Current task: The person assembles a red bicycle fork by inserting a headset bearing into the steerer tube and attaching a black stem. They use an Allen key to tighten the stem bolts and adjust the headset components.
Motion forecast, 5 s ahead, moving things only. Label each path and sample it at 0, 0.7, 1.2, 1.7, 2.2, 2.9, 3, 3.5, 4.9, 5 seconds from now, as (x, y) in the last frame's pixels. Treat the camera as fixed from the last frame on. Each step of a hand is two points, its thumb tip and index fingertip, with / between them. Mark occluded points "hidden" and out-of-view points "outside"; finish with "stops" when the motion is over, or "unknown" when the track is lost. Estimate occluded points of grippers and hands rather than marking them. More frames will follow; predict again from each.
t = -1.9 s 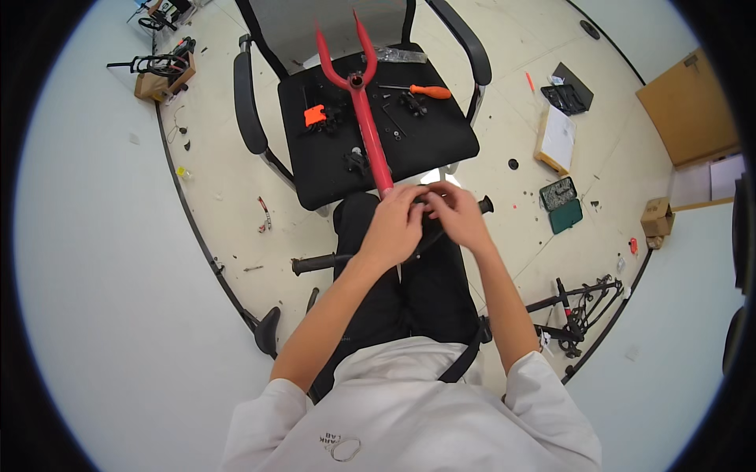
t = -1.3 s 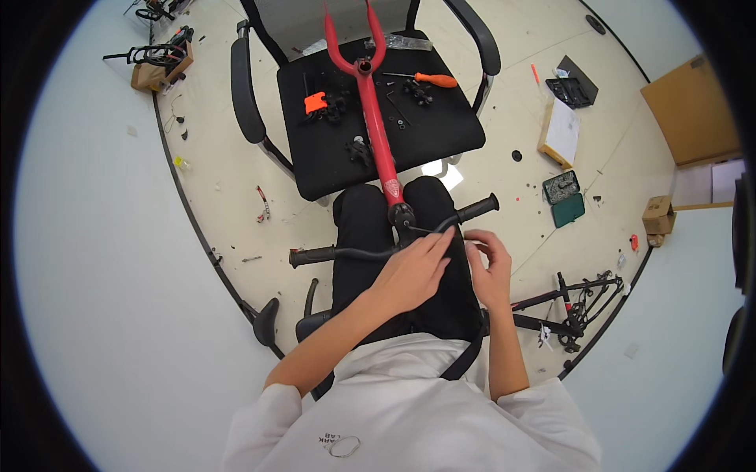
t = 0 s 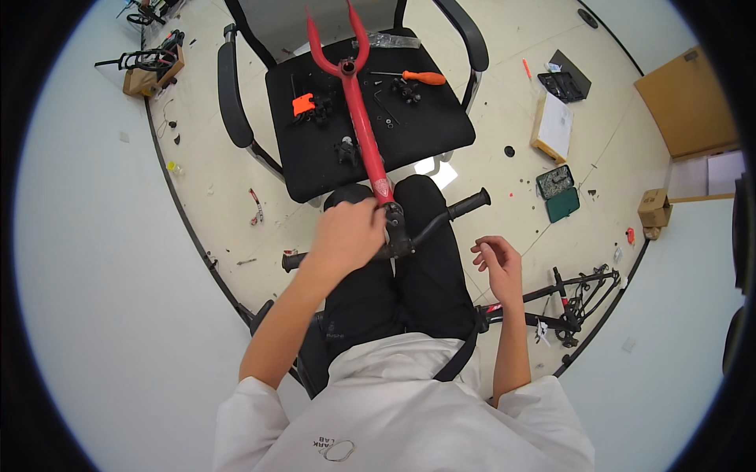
black Allen key: (403, 239) (421, 220) hidden hidden hidden (370, 242) (383, 251) (420, 220) (410, 239) (414, 234)
left hand: (381, 212)/(375, 203) (394, 211)/(385, 198) (418, 241)/(414, 211) (407, 260)/(393, 257) (402, 231)/(407, 218) (358, 241)/(356, 231) (368, 266)/(366, 257) (411, 228)/(410, 218) (430, 258)/(433, 259) (441, 247)/(444, 250)
right hand: (483, 246)/(477, 244) (471, 232)/(470, 217) (465, 239)/(459, 234) (449, 242)/(443, 237) (427, 226)/(429, 209) (382, 243)/(375, 232) (399, 255)/(392, 247) (436, 220)/(433, 210) (434, 254)/(427, 240) (450, 250)/(445, 235)

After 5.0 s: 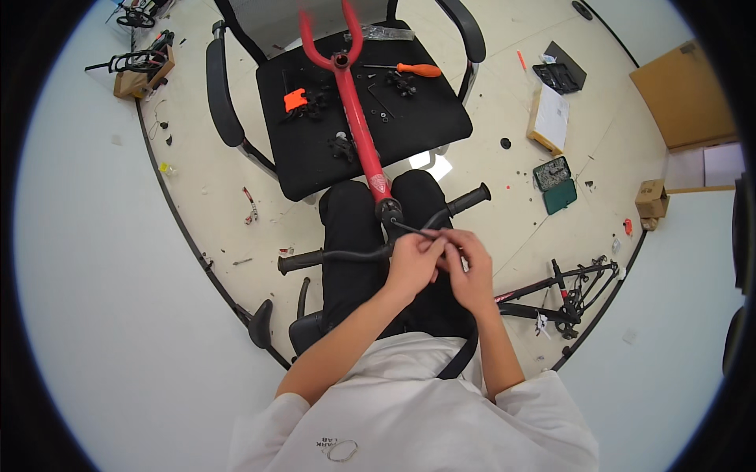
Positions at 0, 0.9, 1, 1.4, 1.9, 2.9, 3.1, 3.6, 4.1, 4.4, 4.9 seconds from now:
black Allen key: (413, 230) (384, 230) (381, 230) (422, 244) (428, 229) (439, 200) (435, 211) (427, 239) (419, 266) hidden hidden
left hand: (441, 242)/(445, 245) (314, 212)/(310, 207) (340, 211)/(331, 204) (412, 234)/(409, 224) (389, 185)/(384, 184) (431, 209)/(426, 200) (402, 195)/(376, 158) (359, 259)/(339, 229) (424, 243)/(423, 225) (431, 207)/(431, 195) (414, 197)/(422, 161)
right hand: (450, 246)/(446, 231) (337, 241)/(332, 234) (345, 269)/(344, 265) (434, 274)/(428, 263) (386, 177)/(379, 169) (449, 180)/(450, 180) (389, 154)/(391, 146) (346, 269)/(341, 255) (435, 236)/(434, 229) (433, 222)/(436, 207) (428, 194)/(419, 181)

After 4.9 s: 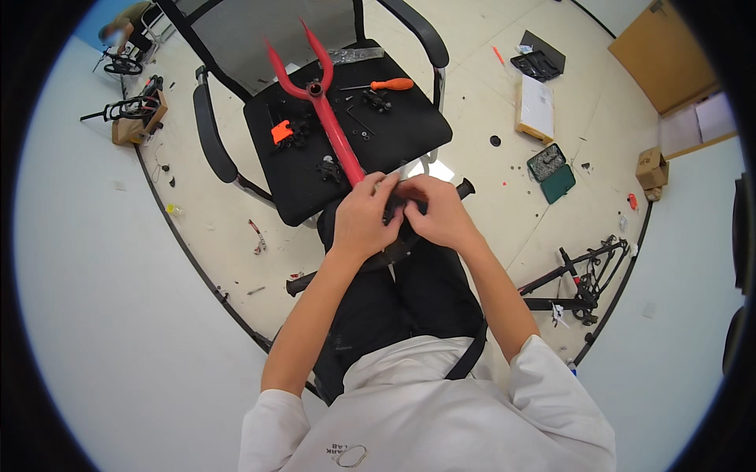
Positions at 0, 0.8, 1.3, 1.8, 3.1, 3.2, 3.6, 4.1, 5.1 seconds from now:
black Allen key: hidden (382, 249) (401, 230) (404, 226) (411, 255) (406, 256) (411, 248) (404, 242) (405, 241)
left hand: (399, 207)/(399, 172) (377, 277)/(375, 266) (387, 246)/(385, 233) (390, 232)/(389, 223) (383, 241)/(384, 226) (384, 241)/(388, 226) stops
right hand: (410, 203)/(400, 192) (394, 265)/(385, 253) (416, 232)/(415, 223) (418, 233)/(416, 225) (394, 240)/(396, 229) (394, 241)/(394, 231) stops

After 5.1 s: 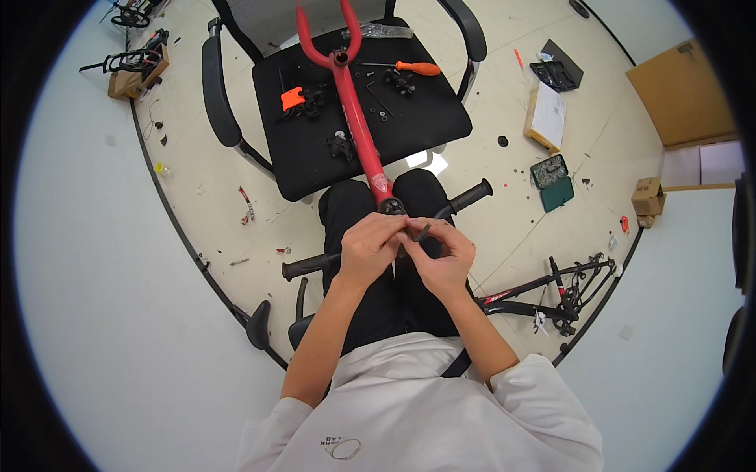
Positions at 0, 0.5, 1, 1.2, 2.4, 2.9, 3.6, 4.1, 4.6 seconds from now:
black Allen key: (421, 235) (409, 252) (418, 234) (407, 247) (420, 229) (421, 251) (422, 242) (412, 232) (426, 250)

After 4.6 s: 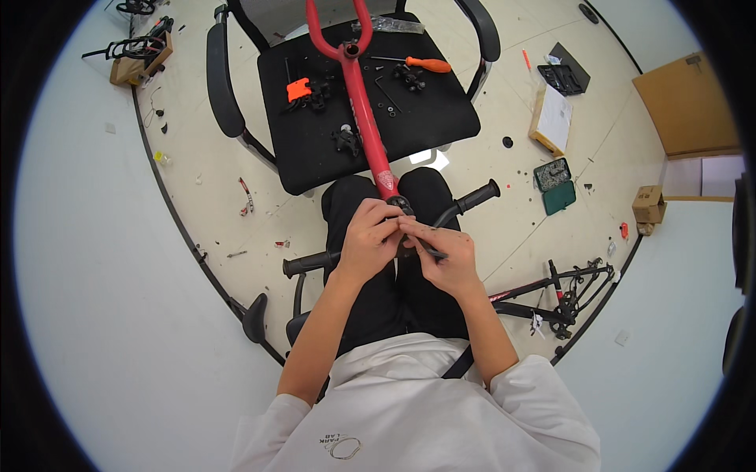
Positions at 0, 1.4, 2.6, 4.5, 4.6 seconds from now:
black Allen key: (431, 250) (430, 227) (455, 223) (418, 247) (417, 248)
left hand: (398, 230)/(407, 218) (402, 228)/(406, 217) (399, 221)/(392, 200) (412, 240)/(418, 222) (410, 239)/(417, 222)
right hand: (413, 239)/(407, 227) (420, 233)/(415, 218) (441, 226)/(437, 221) (424, 268)/(418, 261) (422, 272)/(417, 263)

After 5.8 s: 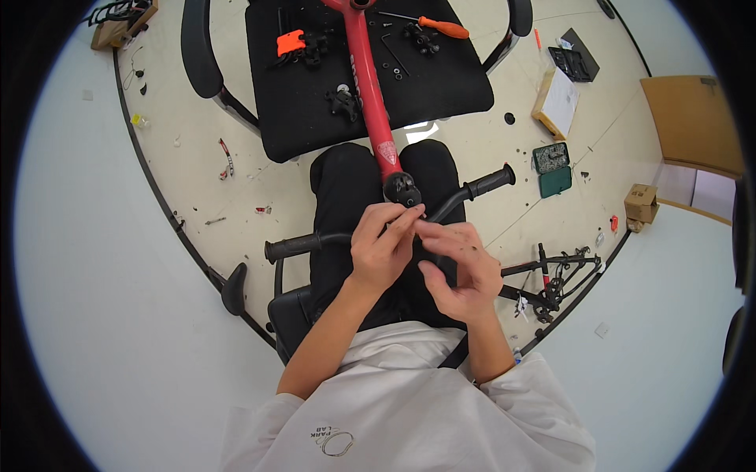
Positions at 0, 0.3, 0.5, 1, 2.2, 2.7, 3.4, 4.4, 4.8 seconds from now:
black Allen key: (428, 240) (449, 251) (456, 243) hidden (473, 204) (474, 213) (459, 231) (473, 234) (477, 236)
black stem clamp: (402, 191) (403, 192) (402, 192) (402, 190) (400, 206) (403, 215) (407, 264) (408, 273) (406, 277)
metal headset bearing ring: hidden hidden hidden hidden hidden hidden (391, 216) (387, 217) (454, 180)
left hand: (412, 220)/(419, 206) (413, 220)/(414, 211) (414, 219)/(414, 209) (410, 217)/(415, 209) (413, 222)/(400, 188) (416, 232)/(406, 199) (401, 275)/(404, 269) (397, 279)/(406, 273) (399, 281)/(402, 279)
right hand: (418, 264)/(427, 250) (428, 259)/(452, 231) (435, 249)/(454, 222) (418, 256)/(422, 248) (480, 207)/(481, 189) (476, 213)/(474, 197) (493, 211)/(485, 196) (395, 212)/(399, 201) (460, 175)/(464, 171)

